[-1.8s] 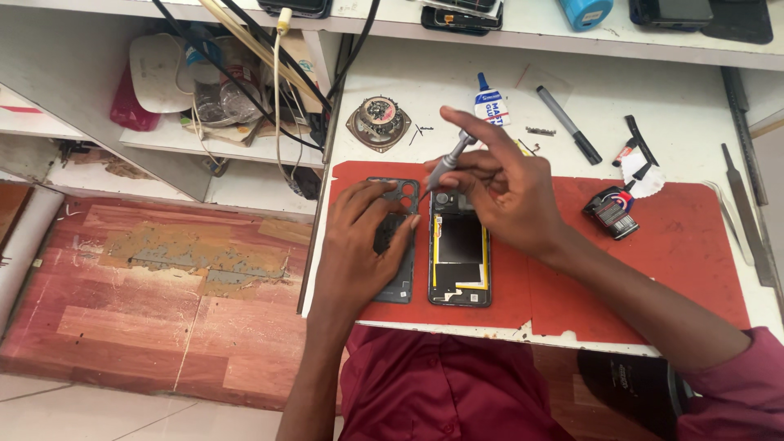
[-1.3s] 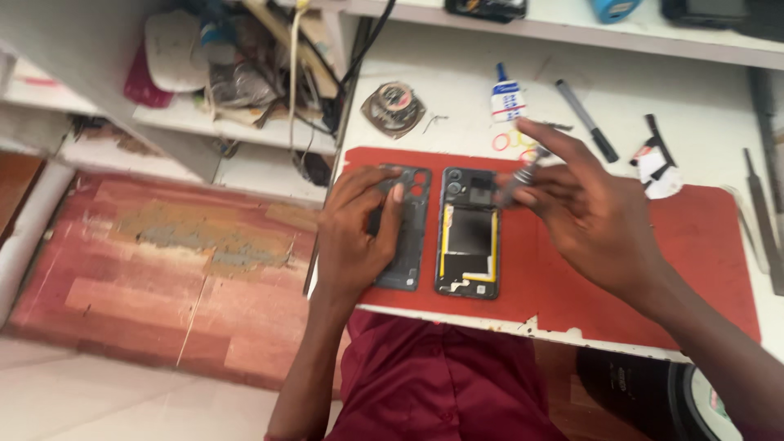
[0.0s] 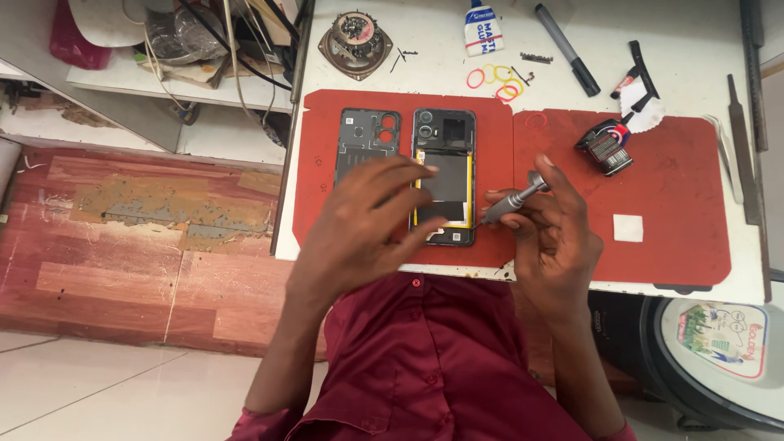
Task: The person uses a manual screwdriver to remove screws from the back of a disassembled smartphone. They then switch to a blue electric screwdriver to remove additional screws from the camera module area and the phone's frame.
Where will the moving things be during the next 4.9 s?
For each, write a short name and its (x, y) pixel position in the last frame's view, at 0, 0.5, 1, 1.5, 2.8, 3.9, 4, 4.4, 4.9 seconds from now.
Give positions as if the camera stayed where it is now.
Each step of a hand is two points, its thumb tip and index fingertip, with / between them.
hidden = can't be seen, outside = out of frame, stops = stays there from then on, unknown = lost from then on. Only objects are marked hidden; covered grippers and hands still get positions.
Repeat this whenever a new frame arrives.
silver manual screwdriver: (511, 202) (501, 195) (494, 194) (490, 206) (500, 206) (498, 205) (496, 205) (490, 214) (491, 215)
left hand: (440, 230)/(425, 204) (470, 245)/(464, 206) (469, 245)/(466, 213) (469, 246)/(465, 209) (468, 247)/(462, 209) (371, 168)/(361, 164) (370, 172)/(361, 169) (371, 178)/(350, 180) (336, 154)/(346, 154)
right hand: (509, 209)/(543, 158) (489, 207)/(525, 156) (495, 201)/(505, 163) (479, 217)/(496, 182) (508, 208)/(525, 172) (493, 209)/(526, 161) (494, 208)/(526, 162) (476, 218)/(500, 189) (485, 218)/(505, 187)

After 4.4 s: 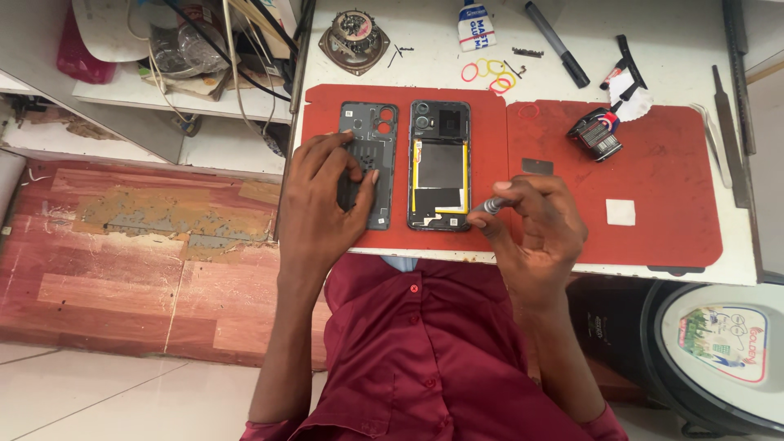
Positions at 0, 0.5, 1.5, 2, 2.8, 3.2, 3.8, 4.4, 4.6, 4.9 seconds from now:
silver manual screwdriver: (486, 208) (487, 209) (493, 199) (493, 186) (479, 188) (470, 191) (477, 198) (474, 196) (478, 192) (507, 189)
left hand: (370, 176)/(349, 178) (335, 151)/(345, 152) (467, 234)/(453, 219) (383, 169)/(375, 160) (360, 160)/(351, 162) (360, 158)/(354, 159) (366, 165)/(359, 160) (457, 239)/(458, 202) (458, 238)/(454, 203) (438, 208)/(439, 194)
right hand: (473, 212)/(495, 183) (482, 213)/(501, 180) (482, 209)/(516, 163) (483, 192)/(519, 141) (461, 194)/(486, 154) (484, 199)/(481, 169) (482, 198)/(488, 163) (500, 191)/(483, 158) (473, 202)/(494, 157) (493, 199)/(539, 155)

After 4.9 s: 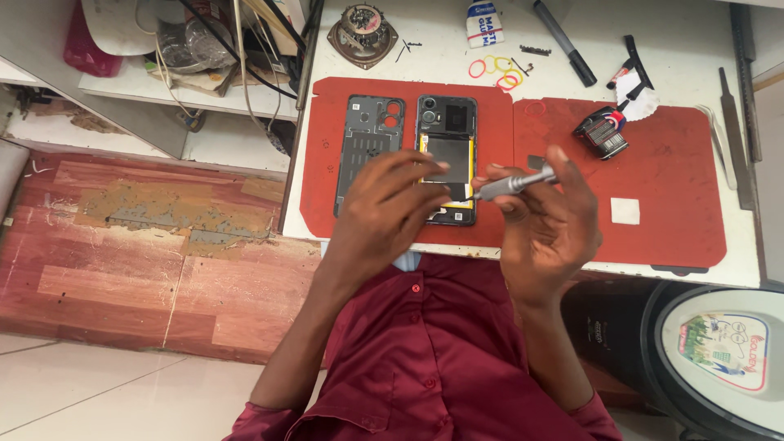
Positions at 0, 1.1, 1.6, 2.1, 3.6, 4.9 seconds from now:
silver manual screwdriver: (511, 185) (465, 199) (472, 199) (487, 188) (456, 202) (477, 180)
left hand: (442, 204)/(443, 190) (379, 164)/(364, 164) (395, 176)/(381, 173) (452, 222)/(450, 203) (385, 175)/(373, 168) (382, 168)/(363, 178)
right hand: (496, 195)/(544, 152) (486, 190)/(468, 166) (488, 201)/(486, 170) (492, 192)/(525, 148) (482, 190)/(467, 171) (472, 189)/(499, 140)

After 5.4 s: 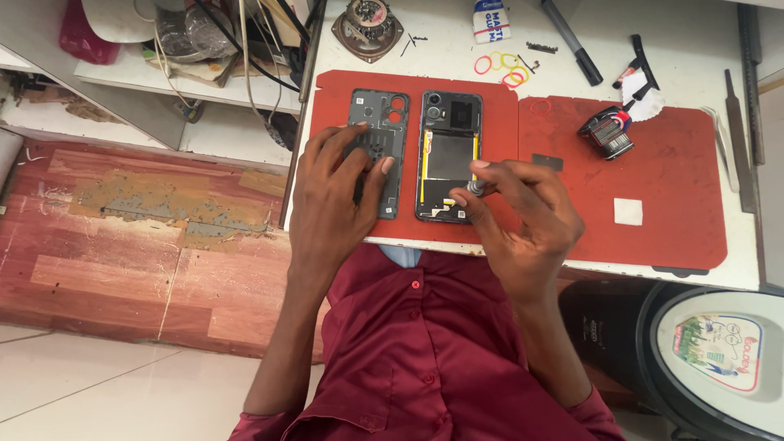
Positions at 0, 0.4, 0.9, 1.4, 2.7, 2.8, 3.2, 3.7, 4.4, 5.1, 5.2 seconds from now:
silver manual screwdriver: (474, 189) (474, 191) (473, 200) (506, 182) (488, 183) (490, 182) (483, 185) (480, 188) (478, 185) (517, 174) (514, 175)
left hand: (388, 163)/(367, 174) (396, 173)/(379, 174) (429, 205)/(406, 189) (440, 211)/(434, 198) (449, 224)/(442, 200) (449, 225)/(442, 203) (448, 225)/(439, 203) (454, 232)/(445, 201) (458, 229)/(452, 181) (445, 205)/(460, 176) (444, 206)/(456, 180)
right hand: (458, 195)/(479, 165) (477, 200)/(495, 164) (505, 186)/(493, 166) (497, 190)/(557, 143) (481, 189)/(515, 144) (482, 189)/(517, 143) (476, 190)/(508, 151) (481, 192)/(502, 152) (473, 195)/(496, 151) (506, 180)/(561, 143) (504, 182)/(559, 136)

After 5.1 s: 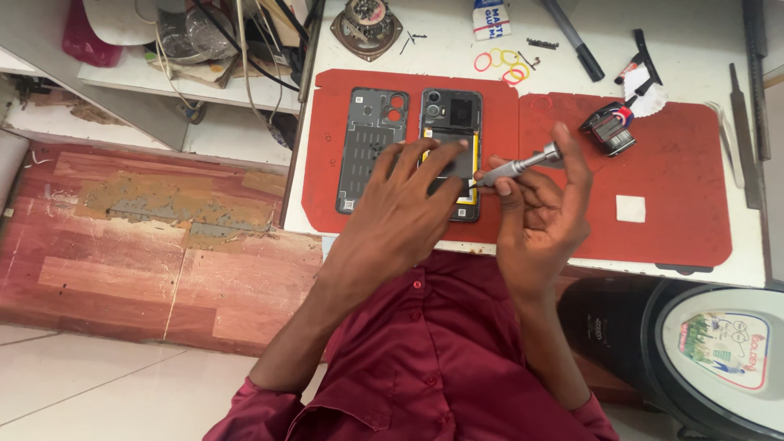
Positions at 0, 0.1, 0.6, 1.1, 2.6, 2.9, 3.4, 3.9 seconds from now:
silver manual screwdriver: (516, 168) (512, 169) (500, 174) (469, 180) (444, 175) (444, 173) (466, 168) (448, 178)
left hand: (445, 200)/(459, 172) (443, 202)/(455, 176) (453, 201)/(453, 183) (377, 168)/(370, 157) (428, 217)/(416, 186) (421, 211)/(410, 193) (423, 207)/(415, 193) (385, 153)/(367, 165)
right hand: (505, 174)/(559, 136) (502, 176)/(556, 129) (495, 183)/(543, 134) (463, 190)/(500, 135) (443, 187)/(453, 144) (438, 190)/(454, 142) (463, 179)/(499, 134) (445, 187)/(466, 133)

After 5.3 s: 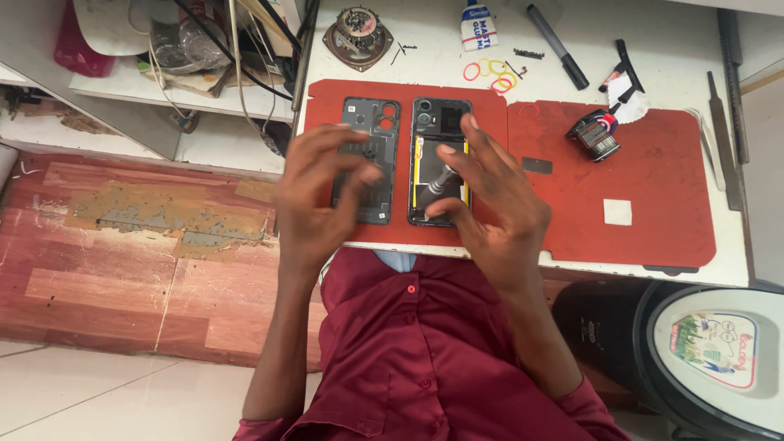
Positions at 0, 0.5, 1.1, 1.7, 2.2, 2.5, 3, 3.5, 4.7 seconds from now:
silver manual screwdriver: (436, 186) (434, 196) (446, 186) (441, 180) (462, 175) (556, 157) (565, 163) stops
opened smartphone with exposed battery: (439, 162) (439, 162) (439, 162) (439, 162) (439, 162) (439, 162) (439, 162) (435, 164) (443, 131)
left hand: (376, 170)/(367, 168) (418, 235)/(408, 209) (411, 225)/(409, 210) (413, 233)/(401, 202) (411, 214)/(406, 201) (365, 161)/(351, 175) (376, 167)/(357, 169) (376, 162)/(367, 165) (436, 115)/(425, 67)
right hand: (438, 201)/(450, 153) (472, 183)/(444, 157) (445, 193)/(485, 143) (436, 189)/(466, 134) (458, 181)/(509, 129) (541, 157)/(561, 111) (518, 159)/(557, 130) (406, 193)/(471, 119) unknown

